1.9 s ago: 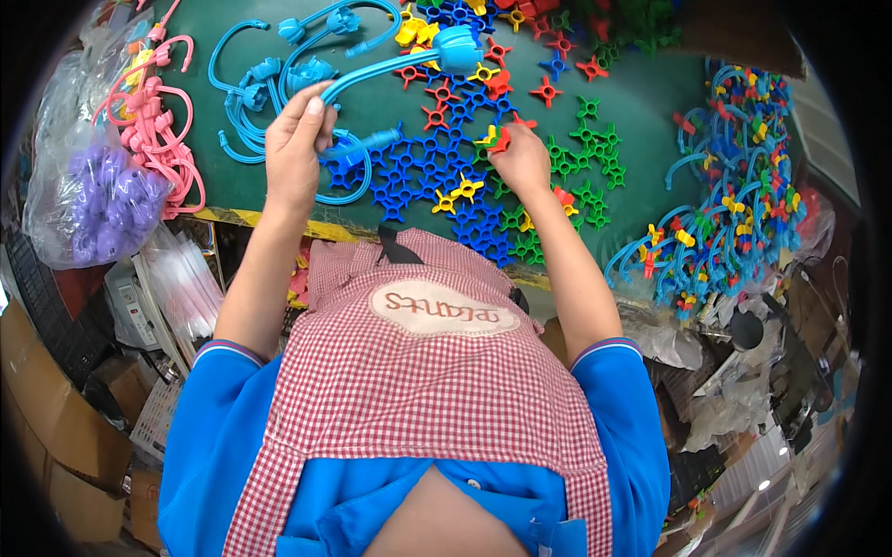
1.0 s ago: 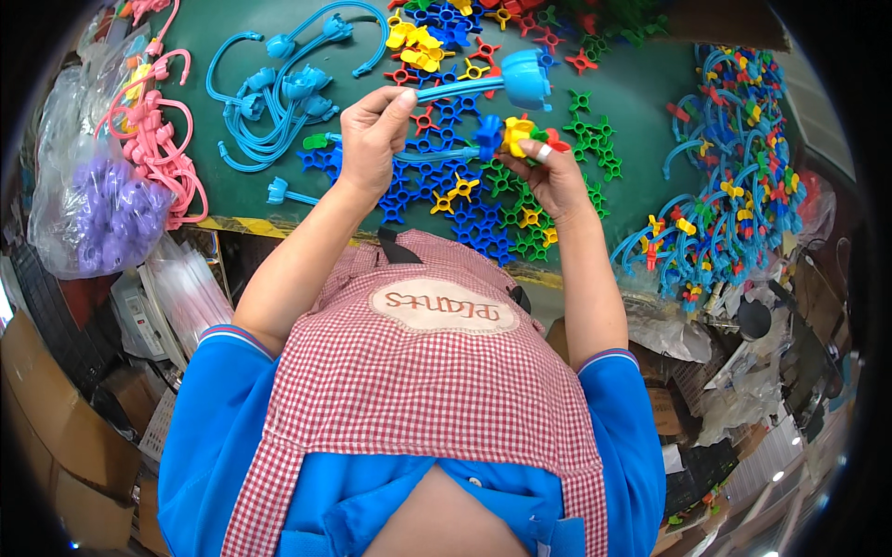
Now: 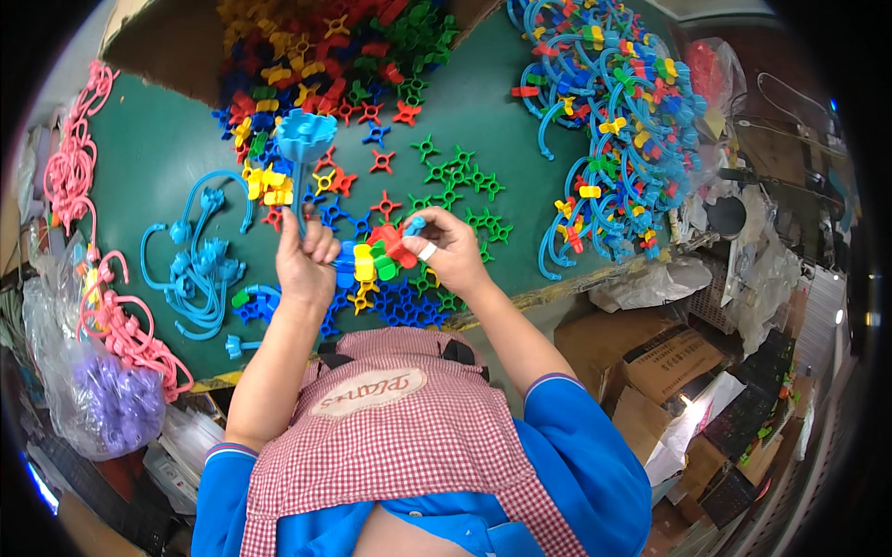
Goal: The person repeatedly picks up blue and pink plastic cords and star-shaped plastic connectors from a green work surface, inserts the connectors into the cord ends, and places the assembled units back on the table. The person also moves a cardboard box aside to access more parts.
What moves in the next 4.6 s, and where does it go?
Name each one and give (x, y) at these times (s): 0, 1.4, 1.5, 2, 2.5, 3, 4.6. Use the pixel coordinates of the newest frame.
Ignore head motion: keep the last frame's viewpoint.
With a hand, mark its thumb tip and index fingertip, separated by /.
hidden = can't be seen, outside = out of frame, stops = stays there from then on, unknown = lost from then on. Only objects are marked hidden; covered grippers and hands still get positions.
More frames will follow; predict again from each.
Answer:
blue plastic cord with flower head: (223, 174) (223, 174) (203, 181) (241, 201) (221, 293) (240, 250) (574, 64)
stack of colored star connectors: hidden (398, 133) (404, 140) (457, 148) (349, 179) (361, 186) hidden
left hand: (281, 210)/(309, 204) (233, 236)/(229, 220) (221, 224)/(216, 209) (224, 220)/(225, 203) (217, 282)/(218, 264) (239, 257)/(242, 248) (255, 232)/(248, 216)
right hand: (408, 237)/(406, 225) (395, 145)/(402, 129) (398, 147)/(406, 134) (445, 150)/(457, 142) (355, 183)/(353, 167) (349, 206)/(357, 195) (603, 68)/(593, 67)

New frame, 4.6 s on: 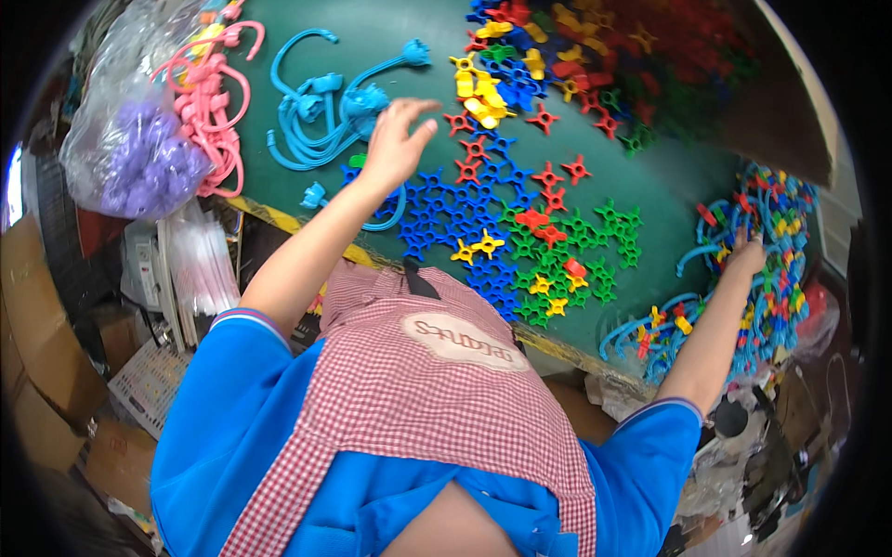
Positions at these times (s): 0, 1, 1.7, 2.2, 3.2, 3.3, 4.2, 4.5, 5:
blue plastic cord with flower head: (360, 79) (420, 79) (416, 94) (438, 144) (532, 220) (511, 198) (753, 238) hidden hidden
blue plastic cord with flower head: hidden hidden hidden (349, 147) (349, 147) (349, 147) (349, 147) (358, 107) (425, 132)
stack of colored star connectors: hidden (555, 153) (527, 130) (625, 227) (545, 236) (559, 242) hidden hidden hidden
stack of colored star connectors: hidden hidden hidden hidden hidden hidden hidden (572, 167) (557, 181)
left hand: (440, 120)/(444, 100) (405, 86)/(410, 73) (410, 113)/(416, 91) (426, 158)/(427, 136) (511, 212)/(523, 192) (507, 210)/(518, 189) (406, 127)/(403, 107) (350, 121)/(344, 106) (412, 140)/(416, 124)
right hand: (762, 250)/(756, 241) (554, 164)/(558, 142) (534, 141)/(535, 121) (610, 219)/(623, 218) (550, 247)/(555, 230) (550, 253)/(558, 232) (756, 238)/(757, 234) (583, 183)/(586, 169) (556, 192)/(566, 180)

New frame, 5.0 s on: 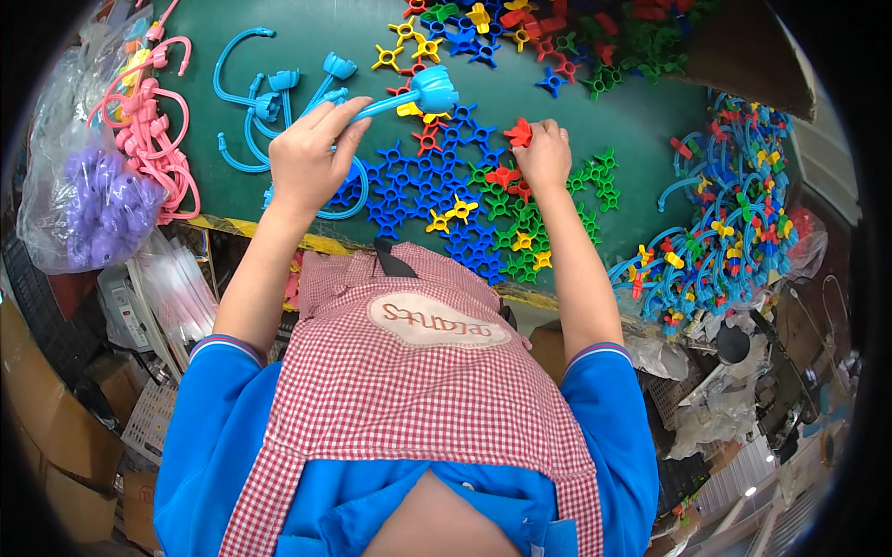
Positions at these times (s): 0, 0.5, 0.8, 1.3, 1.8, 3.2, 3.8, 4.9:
blue plastic cord with flower head: (374, 109) (378, 113) (365, 116) (333, 98) (398, 123) (725, 130) hidden hidden
blue plastic cord with flower head: hidden hidden hidden hidden (292, 155) (292, 155) (306, 125) (350, 84)
stack of colored star connectors: (520, 134) (485, 141) (565, 163) (436, 126) (495, 170) (683, 162) hidden hidden
stack of colored star connectors: hidden hidden hidden hidden hidden hidden (548, 90) (484, 68)
left hand: (361, 119)/(363, 102) (367, 125)/(368, 107) (360, 128)/(360, 108) (330, 112)/(330, 96) (388, 131)/(395, 118) (497, 128)/(505, 108) (316, 120)/(307, 105) (343, 91)/(344, 75)
right hand: (520, 145)/(529, 132) (495, 142)/(494, 123) (550, 168)/(560, 156) (445, 132)/(442, 113) (480, 197)/(475, 156) (720, 216)/(703, 202) (550, 97)/(557, 78) (485, 75)/(496, 57)

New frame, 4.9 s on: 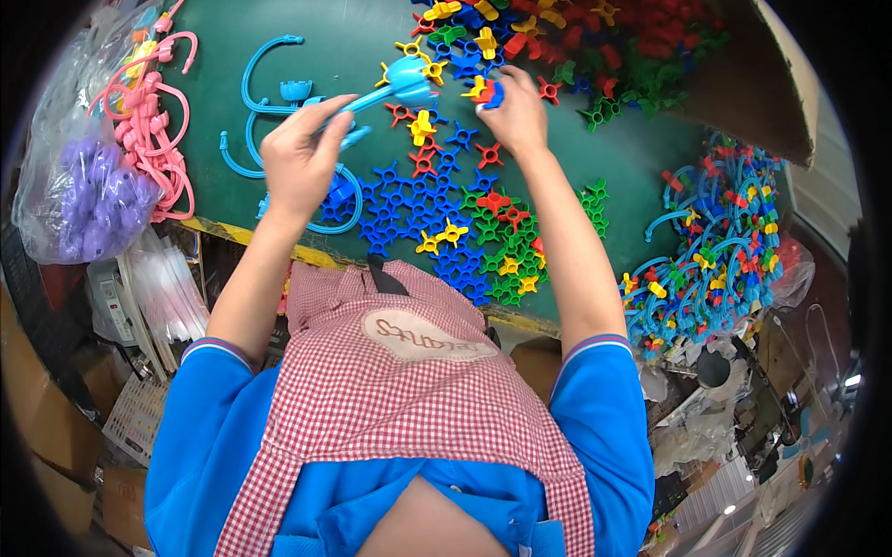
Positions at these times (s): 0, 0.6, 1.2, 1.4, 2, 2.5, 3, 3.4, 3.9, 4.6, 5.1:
blue plastic cord with flower head: (355, 106) (365, 109) (384, 131) (413, 135) (445, 146) (473, 198) (456, 185) (605, 179) hidden hidden hidden
blue plastic cord with flower head: (300, 164) (300, 164) (300, 164) (300, 164) (300, 164) (300, 164) (300, 164) (300, 164) (300, 164) (312, 150) (321, 148)
stack of colored star connectors: (486, 93) (512, 135) (588, 194) (576, 175) (545, 192) (500, 225) (488, 249) (538, 236) hidden hidden hidden
left hand: (348, 113)/(349, 96) (358, 118)/(361, 101) (379, 141)/(384, 125) (403, 144)/(407, 127) (440, 155)/(446, 138) (469, 218)/(482, 201) (445, 191)/(466, 181) (495, 203)/(503, 152) (356, 176)/(354, 148) (318, 142)/(311, 121) (320, 140)/(325, 118)
right hand: (486, 100)/(500, 83) (515, 139)/(525, 124) (577, 196)/(593, 193) (564, 182)/(581, 173) (547, 190)/(544, 182) (503, 239)/(508, 211) (499, 259)/(507, 214) (615, 277)/(605, 267) (575, 255)/(600, 253) (526, 224)/(540, 208) (522, 209)/(526, 189)

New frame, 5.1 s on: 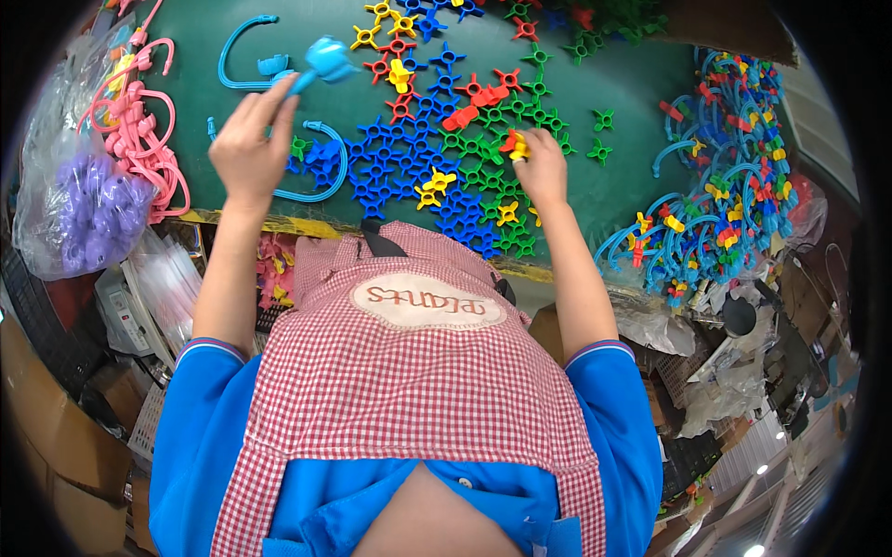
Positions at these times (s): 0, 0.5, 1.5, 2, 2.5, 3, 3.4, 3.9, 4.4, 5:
blue plastic cord with flower head: (290, 92) (296, 110) (380, 114) (679, 90) hidden hidden hidden hidden hidden hidden
blue plastic cord with flower head: (323, 195) (323, 195) (323, 195) (323, 195) (323, 195) (308, 179) (288, 188) (315, 151) (322, 158) (370, 139)
stack of colored star connectors: (514, 145) (475, 107) (420, 159) (637, 135) hidden hidden hidden hidden hidden hidden
stack of colored star connectors: hidden hidden hidden hidden hidden (518, 86) (447, 56) (470, 71) (439, 113) (472, 136)
left hand: (296, 97)/(297, 74) (319, 112)/(316, 96) (372, 121)/(381, 98) (405, 98)/(409, 68) (333, 184)/(310, 145) (273, 172)/(265, 181) (244, 154)/(245, 144) (321, 102)/(317, 89) (345, 109)/(343, 93) (392, 148)/(396, 125)
right hand: (521, 153)/(522, 132) (476, 117)/(482, 98) (425, 173)/(428, 131) (689, 184)/(675, 171) (587, 120)/(588, 108) (522, 96)/(523, 74) (449, 65)/(442, 47) (447, 87)/(456, 73) (437, 129)/(428, 111) (465, 155)/(465, 129)

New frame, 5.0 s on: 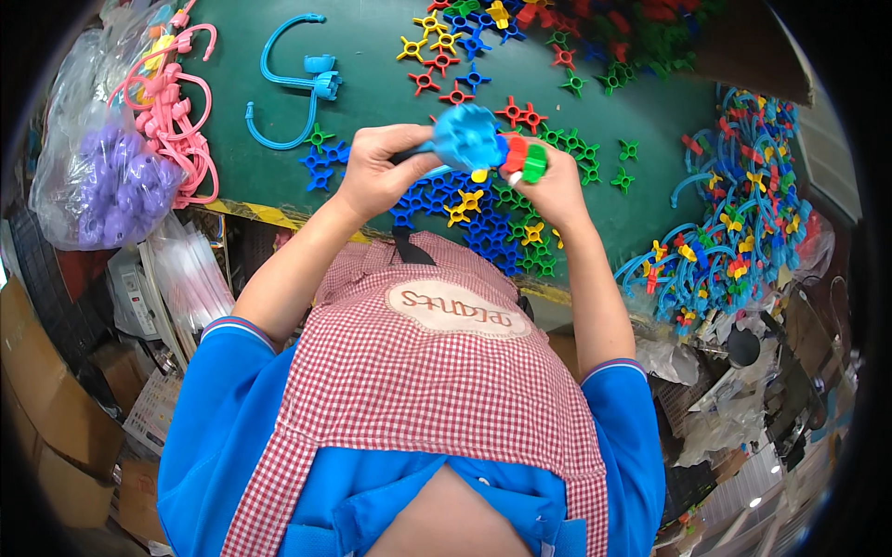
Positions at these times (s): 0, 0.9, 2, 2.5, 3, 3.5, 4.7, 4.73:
blue plastic cord with flower head: (422, 149) (510, 188) hidden hidden hidden hidden hidden hidden
blue plastic cord with flower head: (266, 74) (266, 74) (266, 74) (298, 45) (322, 53) (374, 66) (364, 76) (364, 75)
blue plastic cord with flower head: (291, 145) (291, 145) (291, 145) (305, 121) (265, 78) (299, 124) stops
stack of colored star connectors: (510, 156) (547, 208) hidden hidden hidden hidden hidden hidden
stack of colored star connectors: hidden hidden (587, 60) (518, 39) (551, 62) (519, 67) (516, 27) (509, 28)
left hand: (441, 160)/(447, 138) (509, 111)/(517, 112) (292, 109)/(290, 77) (295, 55)/(299, 36) (332, 60)/(330, 29) (394, 71)/(388, 46) (382, 84)/(374, 62) (385, 82)/(378, 60)
right hand: (502, 174)/(504, 149) (564, 208)/(560, 184) (589, 65)/(593, 52) (529, 47)/(528, 28) (546, 64)/(554, 56) (521, 76)/(527, 66) (520, 26)/(519, 18) (518, 24)/(513, 15)

